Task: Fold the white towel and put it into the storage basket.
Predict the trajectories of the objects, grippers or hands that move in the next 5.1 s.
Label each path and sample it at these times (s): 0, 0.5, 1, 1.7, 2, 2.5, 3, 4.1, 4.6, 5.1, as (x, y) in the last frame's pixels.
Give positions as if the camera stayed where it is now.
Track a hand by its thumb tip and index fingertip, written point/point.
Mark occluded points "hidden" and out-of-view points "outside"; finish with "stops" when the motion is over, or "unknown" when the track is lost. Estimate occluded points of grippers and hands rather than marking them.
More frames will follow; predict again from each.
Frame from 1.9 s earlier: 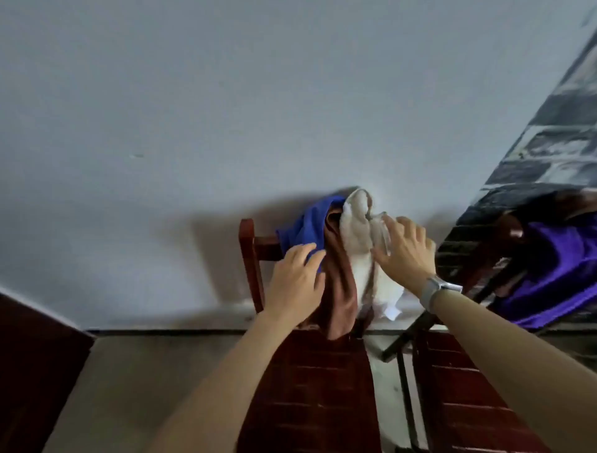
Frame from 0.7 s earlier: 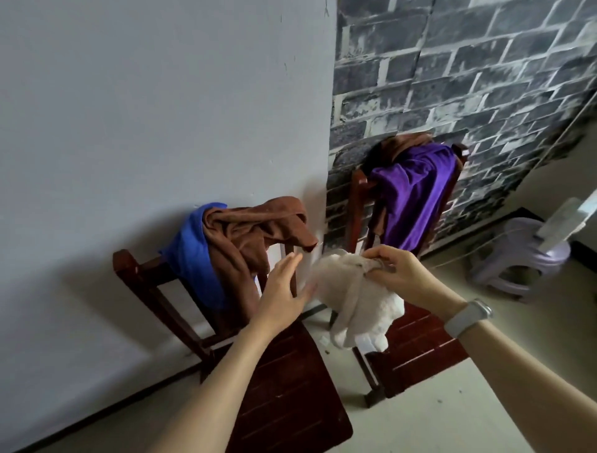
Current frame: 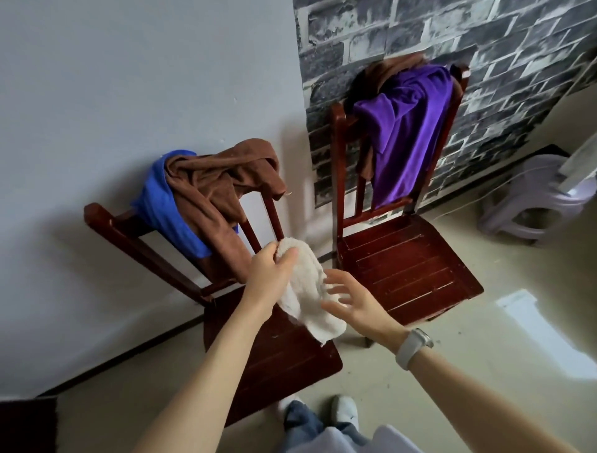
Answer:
white towel with orange leaf pattern: (306, 291) (317, 301) (350, 291) (268, 292) (243, 309) (279, 312) (260, 307) (252, 333) (266, 325) (290, 330)
left hand: (294, 245)/(294, 252) (288, 266)/(287, 245) (317, 260)/(326, 262) (242, 247)/(255, 236) (195, 270)/(206, 261) (250, 302)/(250, 295) (249, 287)/(254, 280) (220, 313)/(226, 304) (210, 325)/(204, 303) (226, 336)/(227, 314)
right hand: (319, 303)/(320, 270) (301, 250)/(308, 259) (345, 230)/(347, 227) (291, 314)/(292, 287) (283, 302)/(279, 299) (273, 288)/(271, 288) (300, 300)/(297, 303) (265, 297)/(261, 300) (328, 286)/(318, 273) (345, 301)/(337, 298)

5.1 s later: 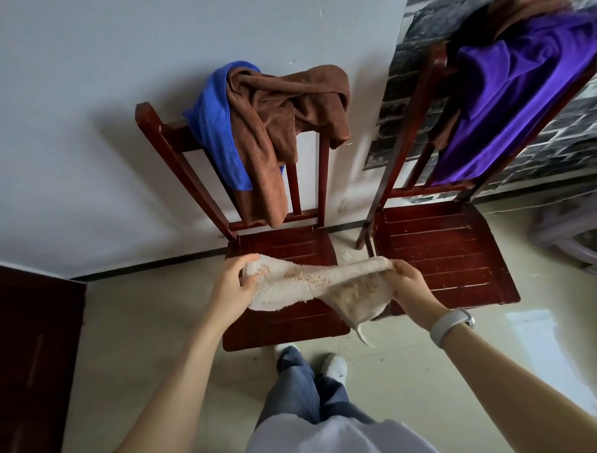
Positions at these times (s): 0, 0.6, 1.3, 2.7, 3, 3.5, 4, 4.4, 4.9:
white towel with orange leaf pattern: (319, 285) (299, 302) (258, 325) (283, 281) (283, 281) (279, 280) (289, 293) (288, 293) (274, 279)
left hand: (255, 273)/(260, 253) (224, 307)/(232, 295) (201, 291)/(199, 287) (236, 318)/(236, 317) (236, 320)/(235, 321) (229, 313)/(231, 313) (246, 347)/(245, 347) (246, 341)/(245, 343) (218, 301)/(219, 297)
right hand: (383, 272)/(374, 267) (370, 292)/(367, 276) (352, 291)/(350, 289) (325, 313)/(331, 313) (325, 319)/(330, 320) (330, 303)/(331, 298) (341, 340)/(339, 341) (345, 331)/(343, 334) (338, 295)/(333, 285)

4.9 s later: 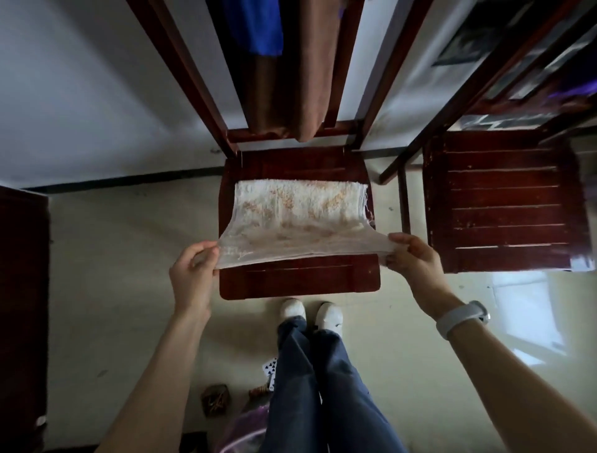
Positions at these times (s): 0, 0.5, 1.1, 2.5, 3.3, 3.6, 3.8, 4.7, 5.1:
white towel with orange leaf pattern: (301, 221) (308, 248) (311, 306) (302, 233) (302, 256) (302, 258) (301, 256) stops
left hand: (216, 247)/(218, 242) (211, 271)/(217, 258) (201, 274)/(206, 264) (226, 208)/(224, 206) (234, 287)/(235, 292) (238, 297)/(239, 293) (237, 269)/(234, 264) (242, 221)/(236, 212) (288, 248)/(286, 225)
right hand: (392, 252)/(387, 238) (426, 263)/(419, 249) (423, 274)/(432, 272) (377, 199)/(378, 199) (380, 283)/(377, 284) (377, 297)/(374, 289) (368, 264)/(368, 264) (361, 221)/(364, 210) (316, 242)/(314, 223)

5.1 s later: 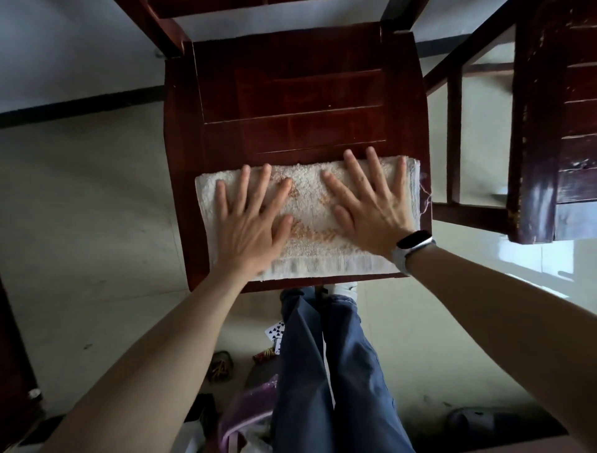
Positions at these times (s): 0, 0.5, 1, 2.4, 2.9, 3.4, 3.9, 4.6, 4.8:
white towel with orange leaf pattern: (310, 220) (311, 220) (311, 222) (247, 234) (255, 228) (255, 227) (305, 222) (309, 217) (311, 218)
left hand: (290, 215)/(283, 177) (286, 233)/(270, 191) (286, 236)/(265, 193) (201, 253)/(196, 244) (242, 223)/(224, 185) (232, 215)/(218, 184) (260, 198)/(246, 197) (288, 212)/(268, 172) (256, 190)/(237, 183)
right hand: (334, 202)/(329, 170) (418, 202)/(422, 189) (404, 210)/(405, 215) (219, 175)/(231, 164) (281, 230)/(270, 201) (280, 232)/(280, 204) (345, 175)/(351, 164) (337, 213)/(332, 186) (361, 189)/(370, 192)

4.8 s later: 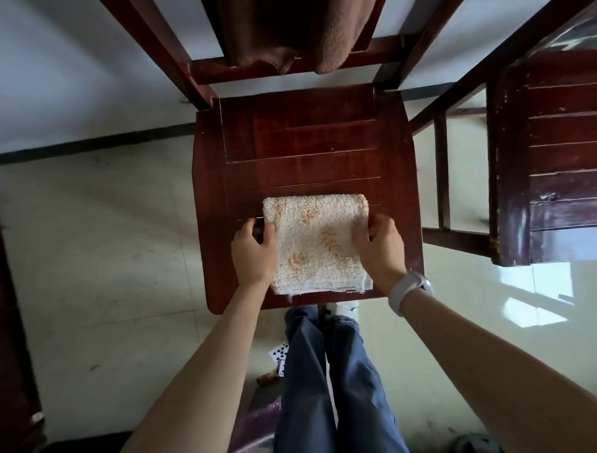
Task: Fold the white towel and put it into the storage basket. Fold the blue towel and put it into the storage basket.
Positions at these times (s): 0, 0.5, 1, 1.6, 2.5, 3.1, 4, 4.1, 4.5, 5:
white towel with orange leaf pattern: (316, 244) (363, 251) outside outside outside outside outside outside outside outside
left hand: (270, 220)/(252, 214) (329, 211)/(325, 208) outside unknown
right hand: (360, 219)/(367, 221) (430, 238)/(432, 236) outside unknown

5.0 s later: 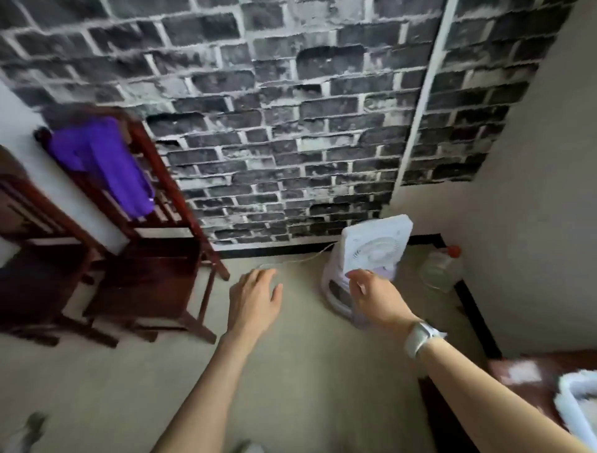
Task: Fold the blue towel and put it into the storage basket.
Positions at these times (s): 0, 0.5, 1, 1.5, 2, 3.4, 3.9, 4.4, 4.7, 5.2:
left hand: (278, 285)/(273, 271) outside outside outside outside outside outside outside outside outside
right hand: (352, 282)/(348, 282) (49, 326)/(53, 324) outside outside outside outside outside outside outside outside

